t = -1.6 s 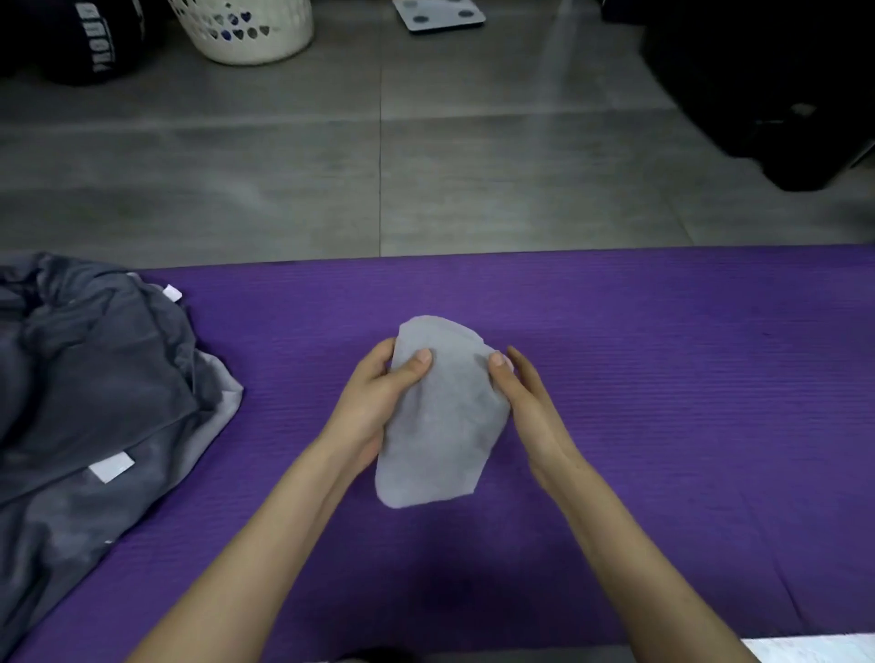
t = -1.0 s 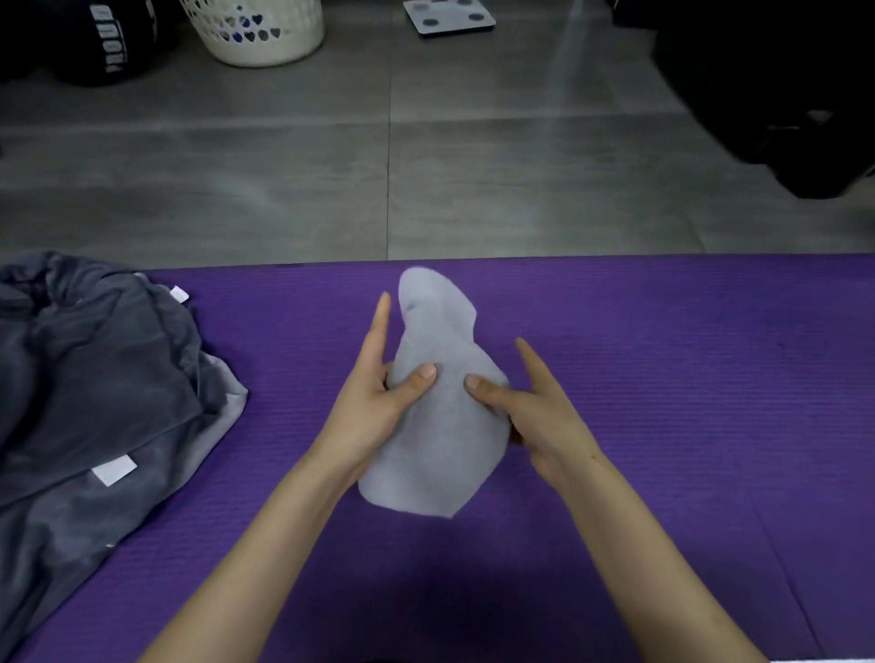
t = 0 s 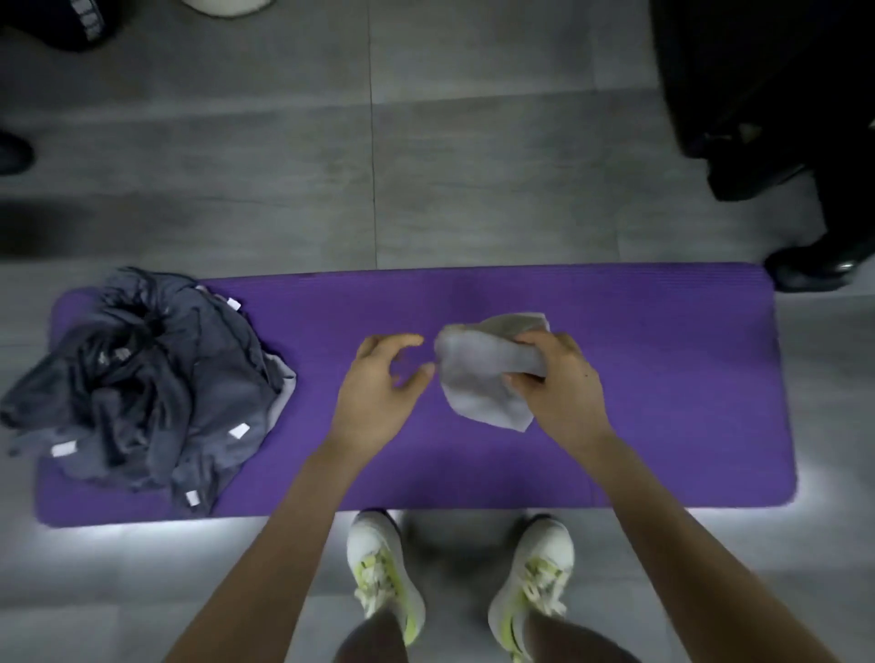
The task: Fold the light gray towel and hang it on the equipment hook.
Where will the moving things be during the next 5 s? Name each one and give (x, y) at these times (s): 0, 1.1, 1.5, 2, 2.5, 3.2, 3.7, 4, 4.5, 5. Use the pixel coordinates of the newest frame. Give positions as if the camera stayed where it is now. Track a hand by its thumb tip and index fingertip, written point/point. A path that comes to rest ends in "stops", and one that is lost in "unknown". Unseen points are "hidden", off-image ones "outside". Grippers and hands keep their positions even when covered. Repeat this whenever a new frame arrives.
light gray towel: (488, 369) outside outside outside outside outside outside outside outside outside
left hand: (428, 366)/(421, 337) outside outside outside outside outside outside outside outside outside
right hand: (513, 365)/(511, 338) outside outside outside outside outside outside outside outside outside

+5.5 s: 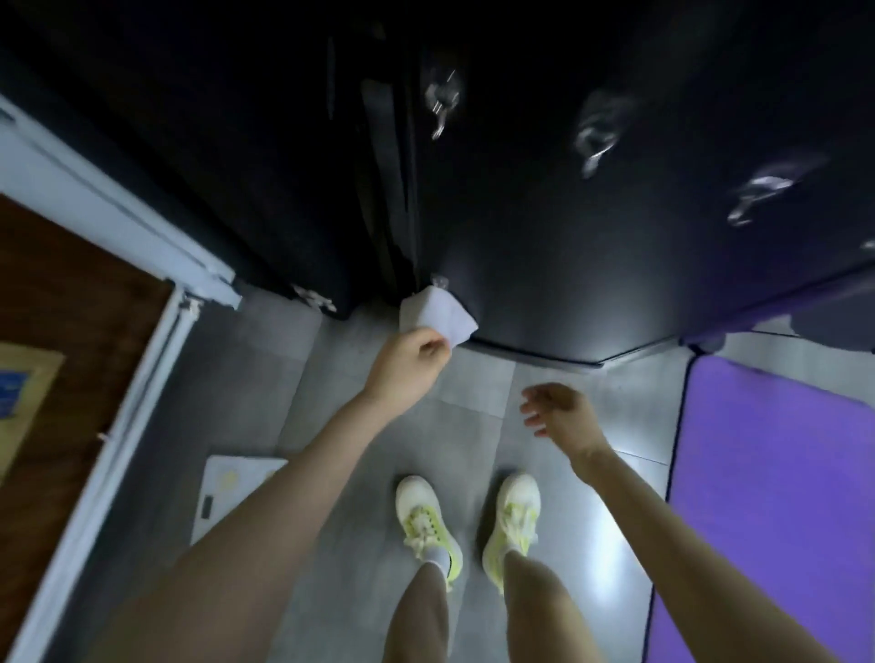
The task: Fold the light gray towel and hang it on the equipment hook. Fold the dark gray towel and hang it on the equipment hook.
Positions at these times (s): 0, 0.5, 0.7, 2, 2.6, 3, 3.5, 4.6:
light gray towel: (439, 314) (419, 313) stops
left hand: (450, 344)/(444, 362) outside outside unknown
right hand: (533, 398)/(522, 397) outside outside outside outside outside outside outside

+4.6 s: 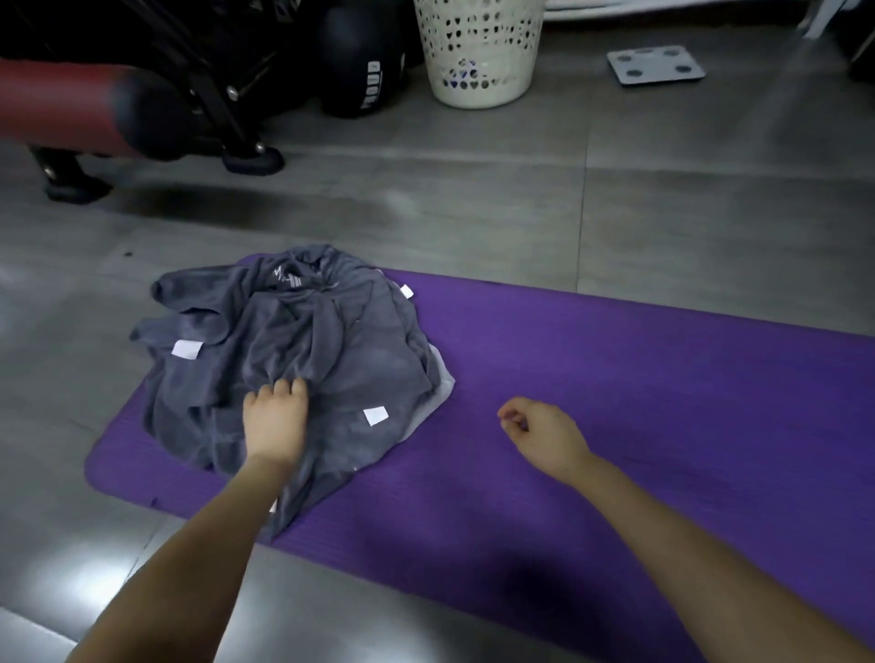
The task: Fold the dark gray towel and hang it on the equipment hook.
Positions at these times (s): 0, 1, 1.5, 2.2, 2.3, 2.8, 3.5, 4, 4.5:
dark gray towel with white logo: (335, 355) (327, 359) (437, 325) outside outside (815, 465) (788, 452) (857, 435) outside
left hand: (275, 433)/(286, 406) (305, 401)/(315, 388) (459, 226)/(456, 208) outside outside (610, 352)/(603, 343) (607, 339)/(602, 330) (739, 294)/(718, 288) outside
right hand: (506, 417)/(500, 414) (444, 426)/(443, 420) (518, 294)/(530, 260) outside outside (789, 421)/(791, 403) (754, 381)/(753, 384) (848, 394)/(856, 362) outside

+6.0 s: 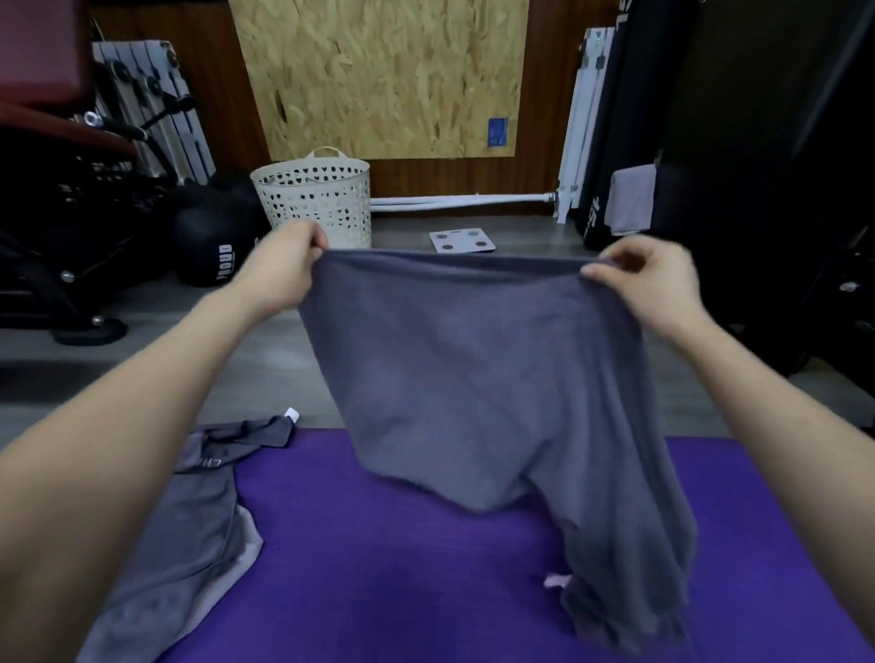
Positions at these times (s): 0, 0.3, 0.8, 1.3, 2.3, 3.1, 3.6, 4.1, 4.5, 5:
dark gray towel with white logo: (526, 396) (500, 469) (428, 579) (439, 598) (501, 606) (519, 617) (568, 596) (545, 576) (563, 583) (579, 597)
left hand: (312, 247)/(320, 246) (269, 385)/(282, 389) (238, 657)/outside (403, 549)/(410, 549) (542, 544)/(533, 531) (593, 565)/(581, 543) (618, 499)/(614, 500) (639, 547)/(629, 530) (683, 601)/(676, 566) outside
right hand: (579, 267)/(595, 265) (545, 456)/(560, 447) outside (543, 537)/(559, 534) (582, 560)/(580, 531) (664, 573)/(661, 552) (751, 498)/(751, 493) (770, 613)/(806, 615) outside outside

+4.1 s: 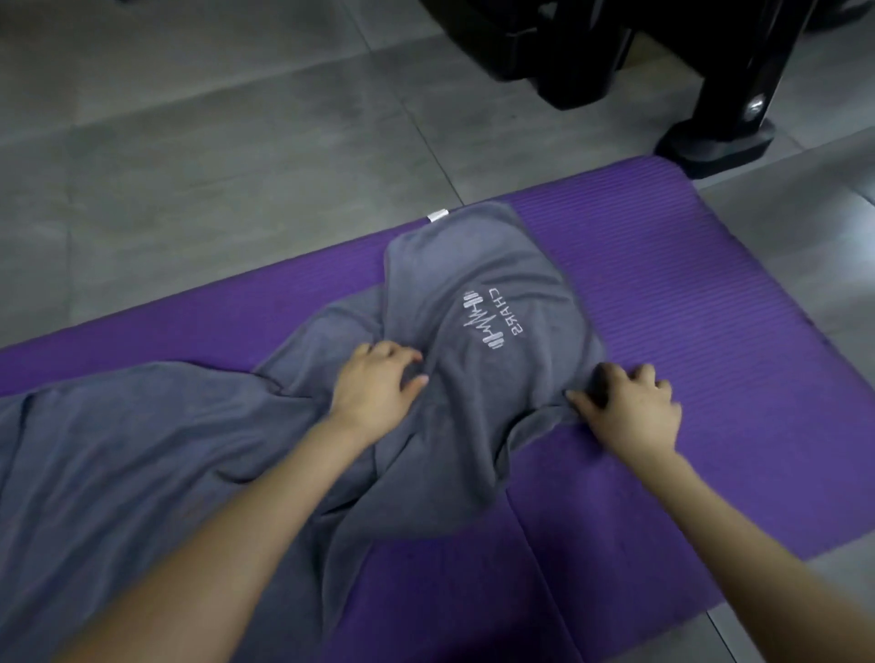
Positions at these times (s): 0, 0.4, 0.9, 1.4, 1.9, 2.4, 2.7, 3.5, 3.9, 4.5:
dark gray towel with white logo: (308, 458) (326, 462) (335, 481) (345, 486) (358, 451) (382, 419) (400, 419) (405, 393) (395, 412) (374, 450)
left hand: (423, 375)/(415, 354) (472, 422)/(468, 379) (393, 556)/(388, 544) (337, 470)/(335, 454) (407, 344)/(396, 318) (431, 333)/(424, 310) (504, 349)/(495, 321) (501, 351)/(496, 320) (502, 353)/(495, 317) (282, 569)/(277, 556)
right hand: (571, 388)/(608, 371) (714, 389)/(727, 381) (509, 548)/(508, 516) (495, 432)/(498, 411) (479, 297)/(478, 269) (571, 268)/(578, 247) (623, 235)/(625, 248) (620, 236)/(632, 225) (666, 416)/(676, 380) (433, 527)/(432, 486)

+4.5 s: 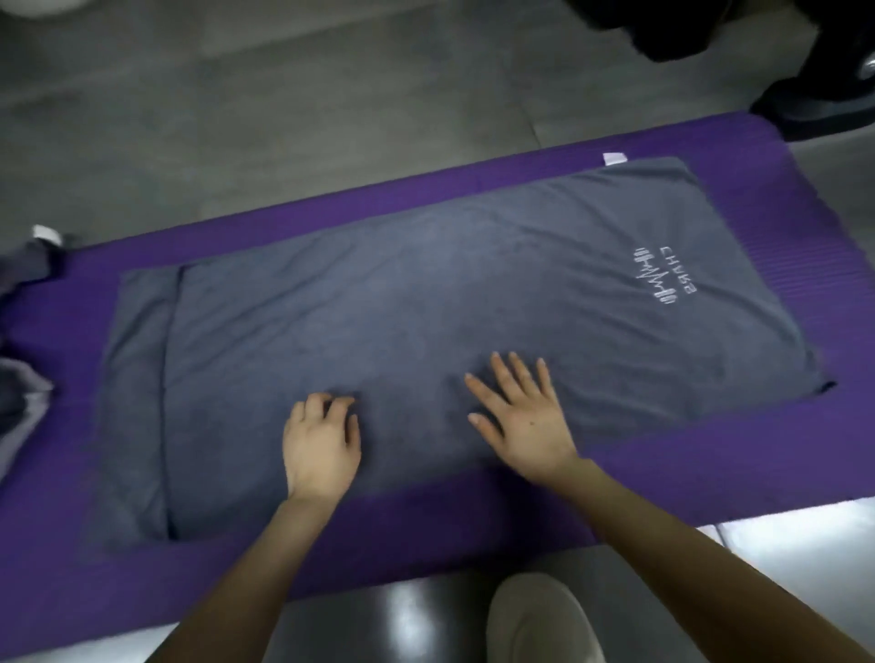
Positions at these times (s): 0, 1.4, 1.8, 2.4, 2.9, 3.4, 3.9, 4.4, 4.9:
dark gray towel with white logo: (431, 342) (393, 339) (394, 341) (322, 370) (306, 373) (301, 368) (310, 369) (263, 380) (254, 391)
left hand: (348, 419)/(344, 414) (455, 382)/(459, 355) (445, 368)/(449, 349) (288, 353)/(293, 360) (300, 354)/(298, 363) (326, 369)/(321, 375) (348, 396)/(339, 390) (201, 402)/(184, 387) (112, 493)/(98, 485)
right hand: (473, 408)/(474, 382) (744, 356)/(794, 355) (786, 346)/(824, 345) (375, 404)/(363, 388) (392, 225)/(404, 215) (447, 307)/(439, 296) (429, 275)/(439, 280) (351, 154)/(327, 145) (359, 376)/(343, 356)

